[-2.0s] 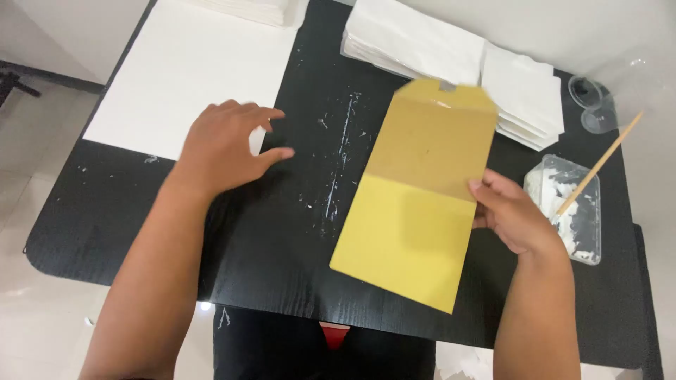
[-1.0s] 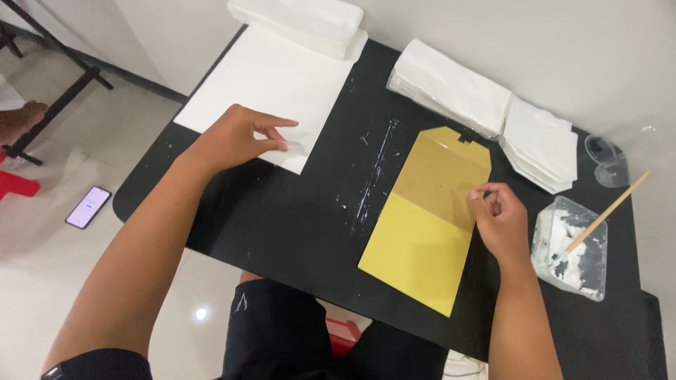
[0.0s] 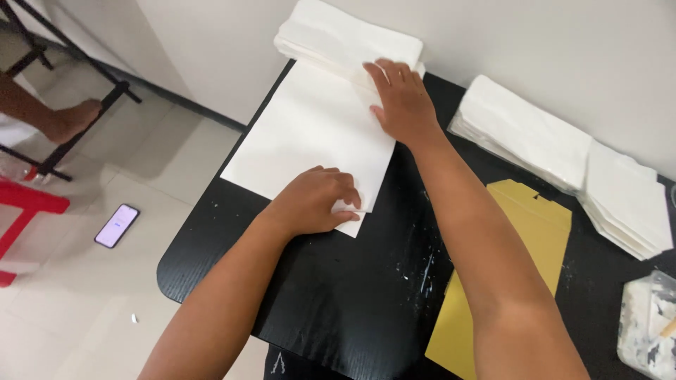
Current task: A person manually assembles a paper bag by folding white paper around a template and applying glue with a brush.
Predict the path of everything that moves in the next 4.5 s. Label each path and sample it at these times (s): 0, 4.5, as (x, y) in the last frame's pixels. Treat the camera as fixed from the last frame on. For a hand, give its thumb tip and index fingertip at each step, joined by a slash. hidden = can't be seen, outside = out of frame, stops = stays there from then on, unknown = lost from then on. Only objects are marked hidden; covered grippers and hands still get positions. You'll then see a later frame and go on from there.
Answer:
white paper sheet: (312, 135) (500, 208)
left hand: (357, 217)/(356, 212) (448, 67)/(433, 89)
right hand: (374, 108)/(367, 67) (669, 261)/outside

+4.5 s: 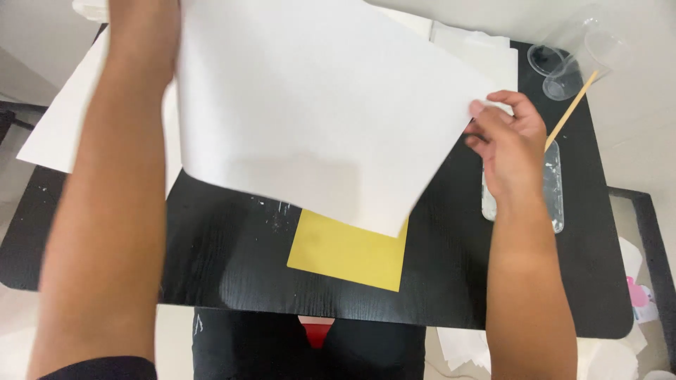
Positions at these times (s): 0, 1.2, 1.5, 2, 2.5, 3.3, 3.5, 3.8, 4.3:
yellow cardboard template: (351, 234) (351, 234) (351, 234) (361, 187) (265, 278) (327, 207) (327, 211) (334, 215) (342, 213)
white paper sheet: (322, 111) (345, 121) (375, 80) (415, 54) (386, 82) (351, 135) (348, 144) (347, 146) (339, 146)
left hand: outside/(184, 1) (202, 47)/(237, 54) (233, 43)/(272, 46) (335, 86)/(338, 88) (271, 147)/(273, 149) (307, 104)/(302, 107) (307, 110)/(304, 112) (316, 117)/(313, 116) (326, 119)/(321, 120)
right hand: (469, 110)/(487, 98) (455, 120)/(457, 112) (480, 105)/(487, 97) (492, 111)/(499, 103) (457, 116)/(473, 112) (407, 144)/(419, 120) (401, 147)/(410, 124) stops

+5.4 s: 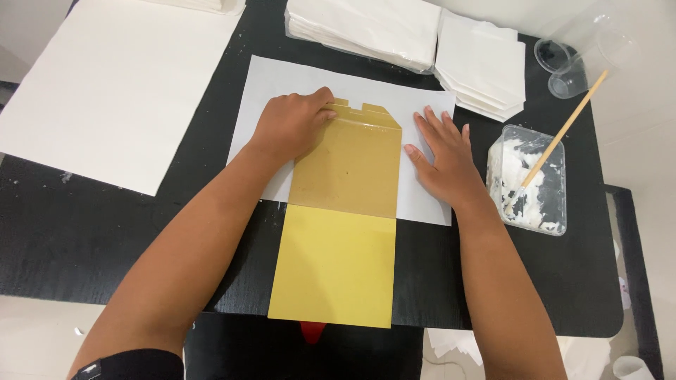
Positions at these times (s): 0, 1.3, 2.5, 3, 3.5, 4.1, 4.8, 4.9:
white paper sheet: (343, 140) (343, 140) (343, 140) (339, 141) (313, 138) stops
left hand: (329, 110)/(322, 112) (329, 116)/(321, 115) (365, 163)/(359, 123) (364, 162)/(358, 123) (361, 160)/(358, 123) (355, 156)/(354, 111) (356, 169)/(352, 124) (356, 169)/(352, 123)
right hand: (406, 143)/(415, 117) (404, 144)/(413, 117) (433, 142)/(453, 117) (440, 138)/(451, 107) (382, 120)/(380, 83) (368, 113)/(377, 85) (375, 243)/(384, 205) (375, 244)/(384, 206)

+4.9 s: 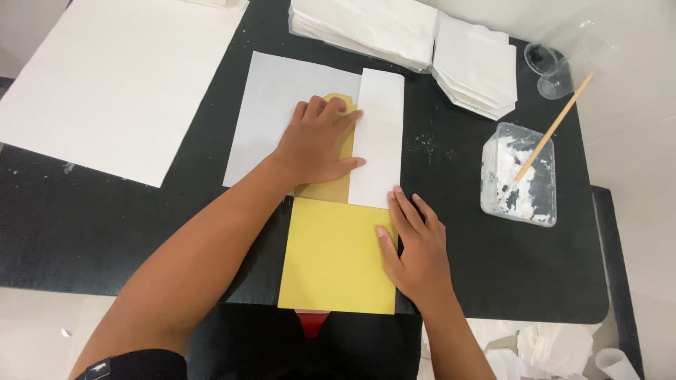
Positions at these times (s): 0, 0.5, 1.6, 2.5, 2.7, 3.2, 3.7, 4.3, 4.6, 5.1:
white paper sheet: (320, 129) (317, 129) (314, 126) (313, 129) (319, 129) (317, 132) (317, 132) (333, 132) (332, 133) (357, 135)
left hand: (360, 160)/(356, 116) (402, 171)/(406, 143) (410, 126)/(407, 92) (414, 133)/(407, 98) (390, 180)/(396, 146) (358, 215)/(365, 203) (358, 207)/(353, 201) (294, 133)/(280, 93) (270, 120)/(225, 56) (321, 99)/(319, 119)
right hand: (381, 232)/(389, 195) (381, 229)/(387, 197) (383, 230)/(388, 195) (382, 230)/(386, 197) (383, 230)/(388, 198) (381, 176)/(384, 162) (349, 120)/(363, 94) (351, 122)/(366, 95) stops

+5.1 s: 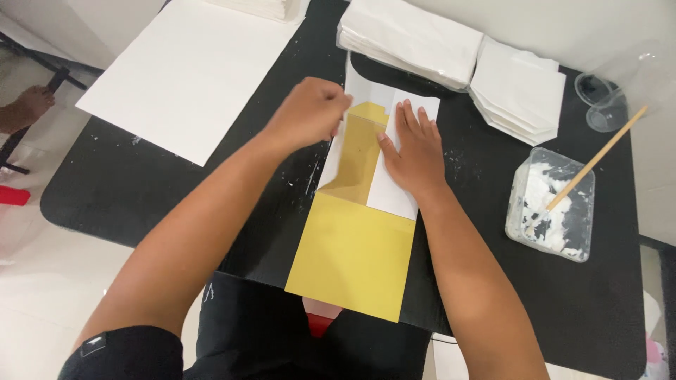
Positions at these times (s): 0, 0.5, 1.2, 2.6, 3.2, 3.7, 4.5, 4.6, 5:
yellow cardboard template: (363, 209) (363, 209) (363, 209) (363, 209) (363, 209) (363, 209) (363, 209) (363, 209) (355, 234)
left hand: (348, 103)/(345, 122) (383, 134)/(379, 148) (378, 170)/(380, 162) (377, 169)/(363, 131) (375, 165)/(363, 134) (378, 167)/(371, 134) (362, 162)/(354, 142) (362, 162)/(344, 144) (362, 159)/(351, 126)
right hand: (380, 132)/(398, 108) (384, 138)/(398, 108) (398, 134)/(400, 106) (331, 108)/(339, 99) (329, 101)/(343, 97) (339, 80)/(350, 86) (374, 234)/(377, 219) (347, 300)/(367, 250) (363, 316)/(357, 298)

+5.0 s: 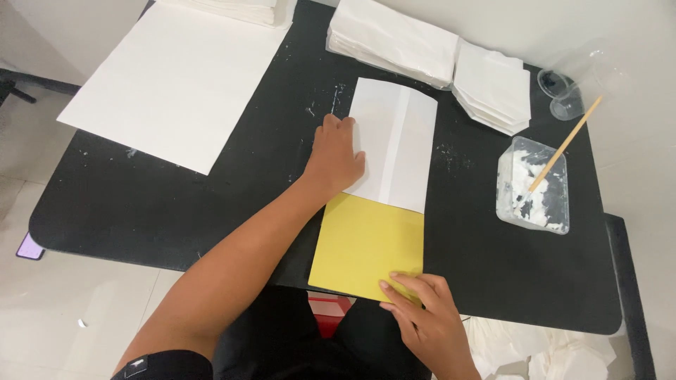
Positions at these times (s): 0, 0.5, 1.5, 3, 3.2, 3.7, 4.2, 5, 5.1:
yellow cardboard template: (372, 227) (422, 239) (445, 214) stops
white paper sheet: (388, 145) (425, 159) (438, 154) (413, 152) stops
left hand: (364, 156)/(351, 125) (395, 168)/(390, 145) (425, 187)/(411, 148) (355, 139)/(361, 100) (406, 172)/(410, 145) (442, 222)/(447, 200) (443, 217)/(439, 197) (437, 218)/(438, 197) (437, 218)/(438, 198)
right hand: (388, 302)/(382, 286) (448, 316)/(446, 298) (461, 133)/(453, 118) (438, 143)/(436, 133) (442, 141)/(437, 133) (453, 135)/(445, 123) (607, 144)/(603, 141) (560, 152)/(557, 144) (562, 152)/(560, 145)

